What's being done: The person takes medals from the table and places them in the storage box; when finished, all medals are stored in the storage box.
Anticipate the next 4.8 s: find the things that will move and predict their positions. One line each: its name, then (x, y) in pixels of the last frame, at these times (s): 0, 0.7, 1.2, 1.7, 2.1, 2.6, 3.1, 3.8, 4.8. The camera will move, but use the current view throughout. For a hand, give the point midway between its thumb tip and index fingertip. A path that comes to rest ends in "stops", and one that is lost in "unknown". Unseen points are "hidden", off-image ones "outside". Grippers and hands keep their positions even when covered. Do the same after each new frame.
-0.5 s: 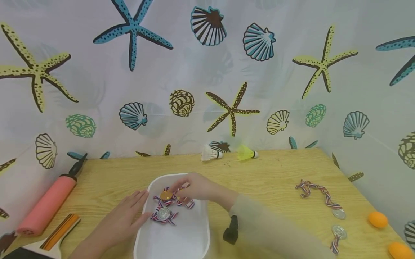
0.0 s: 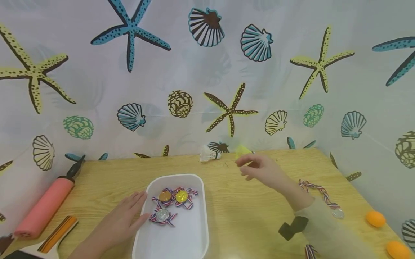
silver medal with striped ribbon: (337, 213) (337, 213) (337, 211) (335, 210) (334, 197) (326, 183) (317, 178) (307, 172) (289, 153)
right hand: (224, 163) (299, 185) (312, 200) (313, 202) (310, 191) (303, 175) (292, 168) (285, 162) (273, 149)

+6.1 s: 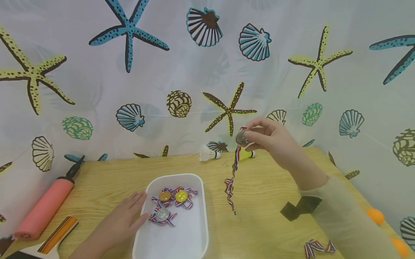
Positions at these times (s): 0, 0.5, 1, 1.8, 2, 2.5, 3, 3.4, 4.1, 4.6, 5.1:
silver medal with striped ribbon: (243, 138) (220, 131) (200, 126) (184, 181) (184, 189) (179, 214) (178, 224) (179, 220) (180, 212) stops
right hand: (231, 133) (212, 127) (194, 124) (177, 173) (176, 181) (171, 202) (171, 212) (172, 207) (175, 196) (175, 197) (180, 189)

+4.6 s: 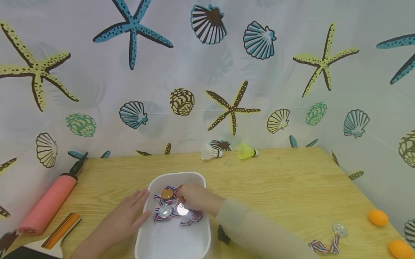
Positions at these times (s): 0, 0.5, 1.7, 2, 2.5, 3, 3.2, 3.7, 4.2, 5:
silver medal with striped ribbon: hidden hidden hidden hidden hidden hidden hidden (261, 231) (260, 210) (255, 190)
right hand: (177, 195) (182, 188) (240, 251) (239, 255) (240, 257) outside (240, 256) (244, 218) (244, 198) (239, 181)

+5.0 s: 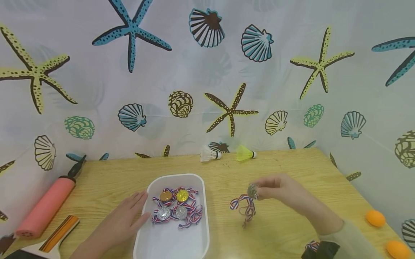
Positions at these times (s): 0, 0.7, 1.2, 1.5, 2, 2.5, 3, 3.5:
silver medal with striped ribbon: (253, 191) (238, 175) (210, 177) (188, 186) (157, 210) (159, 223) (166, 232) (165, 238)
right hand: (238, 182) (224, 168) (200, 170) (181, 179) (154, 199) (155, 211) (160, 218) (162, 225)

